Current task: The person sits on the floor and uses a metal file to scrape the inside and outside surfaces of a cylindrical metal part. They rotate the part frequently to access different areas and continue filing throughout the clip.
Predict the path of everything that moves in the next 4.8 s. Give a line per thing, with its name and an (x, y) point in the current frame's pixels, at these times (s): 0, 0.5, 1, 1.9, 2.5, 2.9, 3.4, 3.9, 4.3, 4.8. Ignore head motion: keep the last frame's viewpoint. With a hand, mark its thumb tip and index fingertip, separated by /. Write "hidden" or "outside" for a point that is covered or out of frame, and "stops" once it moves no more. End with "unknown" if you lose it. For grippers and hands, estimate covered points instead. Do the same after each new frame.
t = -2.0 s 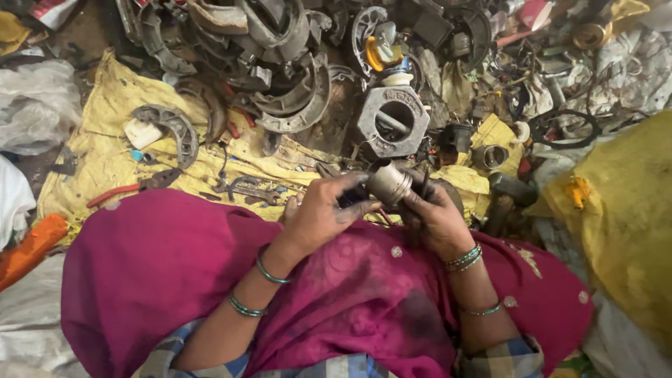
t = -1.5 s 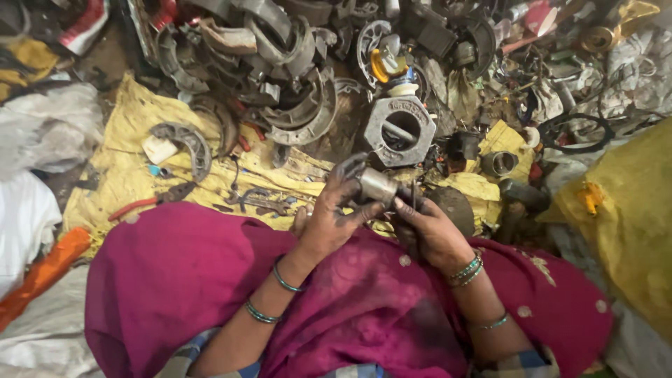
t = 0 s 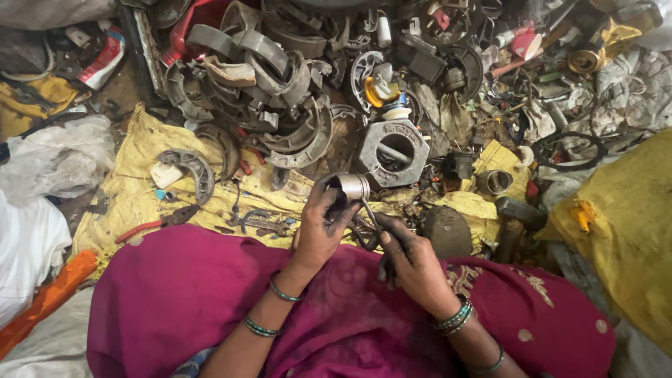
cylindrical metal piston: (351, 188) (346, 189) (341, 185) (359, 201) (389, 209) (389, 204) (387, 207) (387, 209) (382, 216) (393, 203)
thin metal file with dark handle: (378, 227) (415, 203) (375, 218) (397, 204) (399, 222) (401, 227) (399, 232) (398, 235) (398, 231) (410, 227)
left hand: (357, 205)/(350, 190) (349, 204)/(349, 193) (346, 199)/(343, 189) (356, 206)/(355, 205) (375, 233)/(365, 204) (363, 237)/(378, 220) (369, 228)/(369, 216) (370, 231)/(366, 216) (362, 229)/(363, 216) (332, 210)/(320, 181)
right hand: (384, 236)/(373, 219) (414, 207)/(412, 195) (380, 236)/(377, 211) (390, 222)/(391, 207) (418, 212)/(391, 223) (415, 213)/(391, 224) (412, 218)/(394, 221) (407, 225)/(395, 214) (404, 222)/(393, 227) (413, 216)/(404, 209)

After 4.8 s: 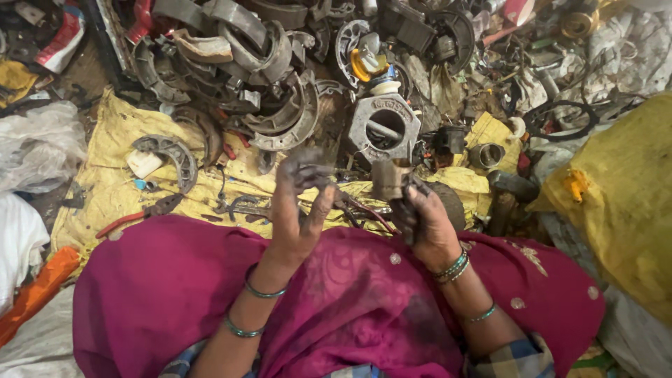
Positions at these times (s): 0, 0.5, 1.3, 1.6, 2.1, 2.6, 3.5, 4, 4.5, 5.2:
cylindrical metal piston: (390, 180) (367, 181) (357, 175) (356, 176) (352, 177) (345, 176) (355, 172) (354, 182) (371, 190) (369, 200)
thin metal file with dark handle: (407, 205) (409, 181) (406, 198) (407, 198) (398, 201) (384, 203) (365, 224) (400, 192) (408, 198) (420, 192)
left hand: (326, 189)/(313, 158) (361, 201)/(357, 166) (357, 194)/(347, 162) (360, 197)/(345, 161) (361, 199)/(345, 159) (355, 196)/(335, 161) (368, 191)/(340, 156) (353, 194)/(338, 170) (380, 206)/(359, 171) (379, 217)/(372, 193)
right hand: (411, 193)/(401, 186) (393, 191)/(390, 175) (410, 209)/(401, 182) (411, 208)/(401, 185) (408, 221)/(400, 187) (404, 232)/(389, 186) (373, 242)/(365, 226) (388, 200)/(379, 197) (395, 200)/(389, 199) (391, 207)/(394, 184)

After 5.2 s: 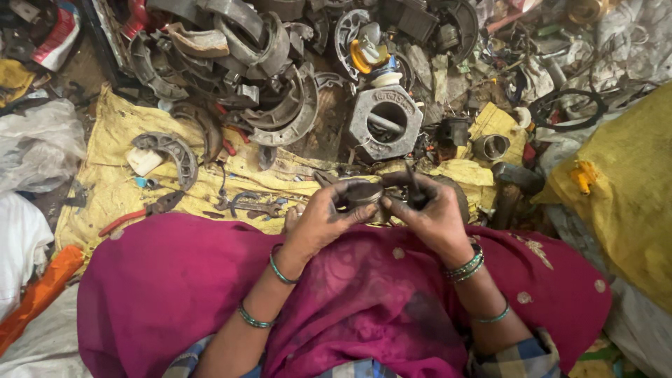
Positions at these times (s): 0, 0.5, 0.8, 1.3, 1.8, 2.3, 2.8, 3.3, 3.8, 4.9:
cylindrical metal piston: (362, 195) (344, 175) (342, 172) (339, 173) (337, 172) (336, 172) (381, 212) (340, 175) (336, 173) (362, 189)
thin metal file with dark handle: (414, 186) (402, 183) (382, 208) (377, 207) (375, 208) (378, 208) (413, 169) (378, 209) (380, 209) (389, 182)
left hand: (373, 212)/(365, 188) (346, 187)/(341, 163) (343, 184)/(337, 156) (343, 187)/(333, 154) (345, 186)/(331, 152) (347, 189)/(328, 153) (389, 238)/(377, 187) (348, 189)/(334, 155) (350, 190)/(329, 153) (375, 210)/(357, 168)
right hand: (385, 203)/(387, 178) (405, 198)/(405, 170) (387, 225)/(380, 194) (386, 227)/(377, 197) (381, 226)/(377, 199) (386, 228)/(379, 198) (413, 184)/(412, 161) (386, 223)/(380, 204) (387, 224)/(379, 205) (397, 195)/(392, 176)

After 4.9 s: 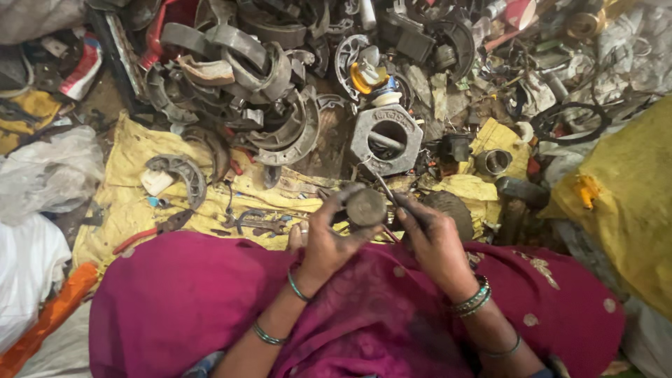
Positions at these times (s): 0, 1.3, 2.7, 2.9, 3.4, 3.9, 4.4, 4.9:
cylindrical metal piston: (366, 209) (351, 194) (355, 195) (359, 201) (373, 227) (370, 225) (362, 201) (354, 193)
thin metal file with dark handle: (395, 202) (381, 231) (394, 204) (413, 203) (407, 206) (402, 213) (392, 208) (386, 230)
left hand: (380, 229)/(361, 188) (350, 211)/(342, 172) (361, 214)/(351, 177) (354, 212)/(353, 179) (352, 222)/(370, 206) (350, 214)/(359, 207) (356, 214)/(360, 180) (345, 205)/(345, 172)
right hand: (403, 214)/(397, 195) (389, 246)/(378, 223) (401, 221)/(394, 203) (402, 224)/(403, 205) (394, 219)/(397, 205) (396, 229)/(403, 217) (396, 234)/(399, 195) (391, 255)/(382, 215)

